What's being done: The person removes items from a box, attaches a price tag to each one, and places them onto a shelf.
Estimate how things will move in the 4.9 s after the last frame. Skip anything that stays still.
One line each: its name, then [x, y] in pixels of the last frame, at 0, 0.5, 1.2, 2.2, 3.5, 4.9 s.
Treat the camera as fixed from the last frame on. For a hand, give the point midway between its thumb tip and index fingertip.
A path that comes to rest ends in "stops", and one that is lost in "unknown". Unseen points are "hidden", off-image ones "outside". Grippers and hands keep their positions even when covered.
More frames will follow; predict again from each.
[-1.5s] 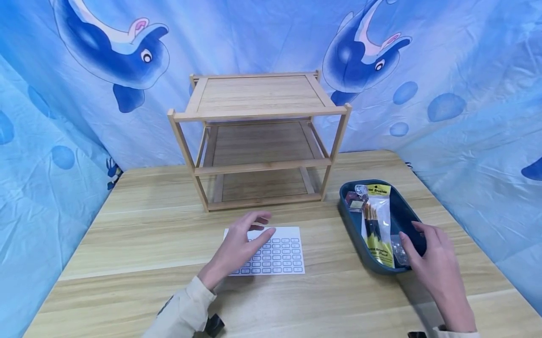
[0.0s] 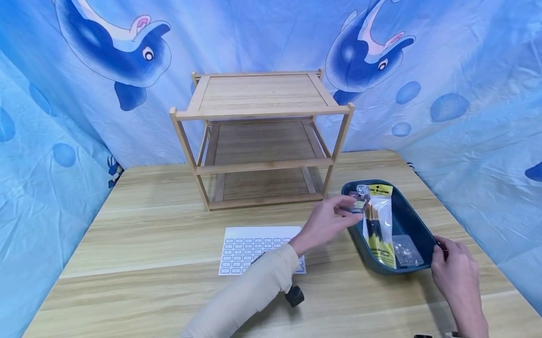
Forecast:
left hand: [357, 211] [374, 216] [384, 227] [380, 231] [381, 233] [375, 245]

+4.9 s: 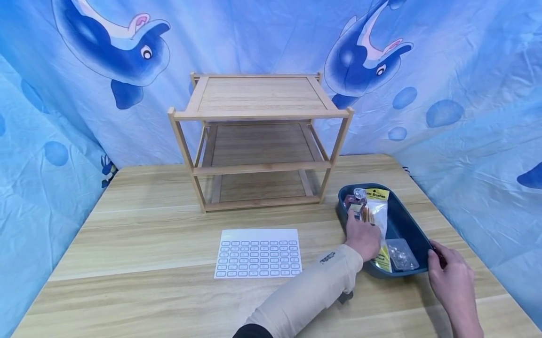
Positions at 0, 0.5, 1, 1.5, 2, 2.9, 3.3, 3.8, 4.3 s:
yellow and clear pack of artist brushes: [378, 228] [379, 228] [381, 225] [382, 228] [383, 225] [382, 221] [386, 216] [391, 211] [389, 209]
left hand: [371, 248] [373, 248] [377, 238] [378, 238] [380, 234] [378, 222] [378, 212] stops

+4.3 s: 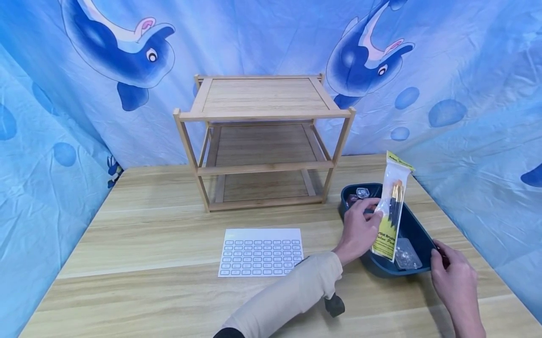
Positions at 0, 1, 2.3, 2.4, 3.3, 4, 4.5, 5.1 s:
yellow and clear pack of artist brushes: [391, 207] [364, 208] [355, 218] [352, 219] [332, 234] [327, 241] stops
left hand: [380, 207] [351, 208] [338, 220] [337, 222] [291, 236] [234, 224] [227, 229] [226, 235]
right hand: [438, 248] [438, 247] [364, 237] [360, 237] [336, 248] [330, 256] stops

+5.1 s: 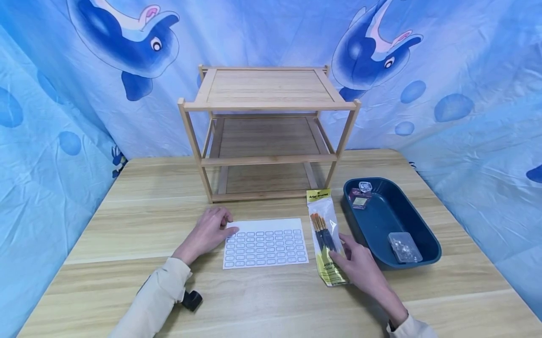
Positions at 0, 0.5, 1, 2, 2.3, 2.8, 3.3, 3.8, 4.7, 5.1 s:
white sheet of price labels: [265, 243] [266, 242] [267, 242] [270, 238] [275, 242] [279, 236] [279, 239] [272, 239] [275, 242] [276, 244]
left hand: [229, 227] [228, 228] [228, 228] [230, 224] [234, 227] [234, 230] [233, 233] [227, 235] [232, 240] [234, 240]
right hand: [332, 246] [331, 246] [329, 248] [306, 219] [307, 220] [313, 216] [311, 218] [304, 216] [243, 242] [242, 242]

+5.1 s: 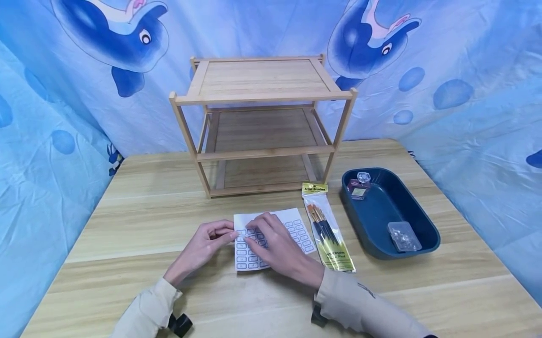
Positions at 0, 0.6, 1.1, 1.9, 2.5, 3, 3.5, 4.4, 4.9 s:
right hand: [240, 237] [240, 236] [241, 237] [243, 236] [243, 235] [242, 237] [241, 238] [245, 231] [251, 231]

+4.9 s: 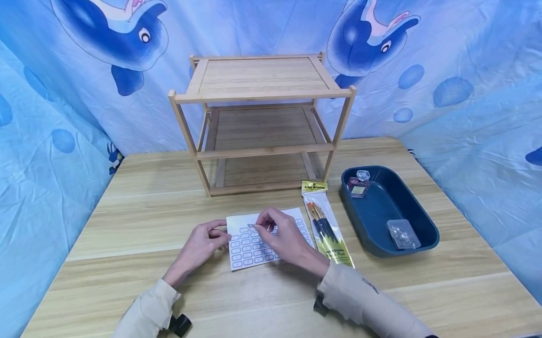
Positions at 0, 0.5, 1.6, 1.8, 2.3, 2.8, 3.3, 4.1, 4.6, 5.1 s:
white sheet of price labels: [268, 238] [264, 242] stops
small blue-bordered price label: [252, 225] [265, 219] [290, 214] [292, 213] [296, 214] [302, 216] [302, 219] [304, 219] [313, 217] [320, 219]
left hand: [224, 232] [217, 231] [217, 229] [220, 231] [220, 231] [243, 223] [288, 222] [297, 222] [305, 221] [313, 223]
right hand: [251, 229] [264, 222] [291, 217] [294, 216] [298, 216] [304, 218] [303, 219] [306, 219] [314, 218] [323, 219]

